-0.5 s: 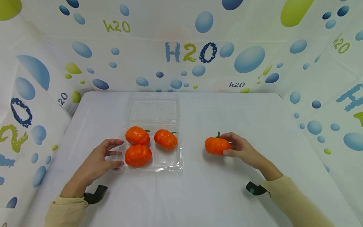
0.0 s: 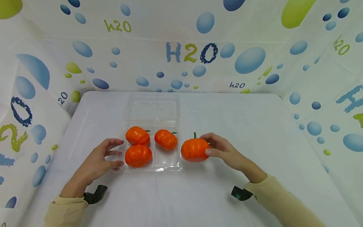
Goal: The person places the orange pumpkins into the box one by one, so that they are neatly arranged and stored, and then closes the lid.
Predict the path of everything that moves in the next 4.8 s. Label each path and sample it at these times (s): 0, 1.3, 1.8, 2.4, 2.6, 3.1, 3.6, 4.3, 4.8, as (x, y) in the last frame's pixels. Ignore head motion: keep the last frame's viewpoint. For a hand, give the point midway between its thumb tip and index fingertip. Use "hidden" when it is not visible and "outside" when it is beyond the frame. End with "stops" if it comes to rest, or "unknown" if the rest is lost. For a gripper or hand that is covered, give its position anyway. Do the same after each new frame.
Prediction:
small orange pumpkin: (195, 150) (170, 153) (167, 155) (165, 157) stops
right hand: (198, 145) (172, 150) (167, 153) (163, 156) (162, 156) (163, 156) (163, 154) (173, 111) (187, 88)

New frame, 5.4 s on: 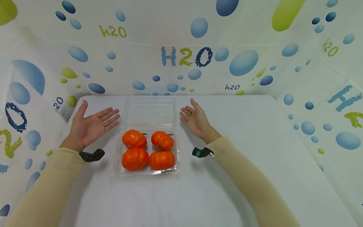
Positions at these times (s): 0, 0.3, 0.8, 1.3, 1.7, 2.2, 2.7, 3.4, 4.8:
clear plastic box with hinged lid: (149, 137) (149, 137) (149, 137) (149, 137) (148, 133) (147, 138) (145, 148) (146, 151) (144, 151)
left hand: (96, 106) (100, 112) (102, 114) (103, 111) (100, 105) (97, 112) (101, 139) (105, 159) (105, 179)

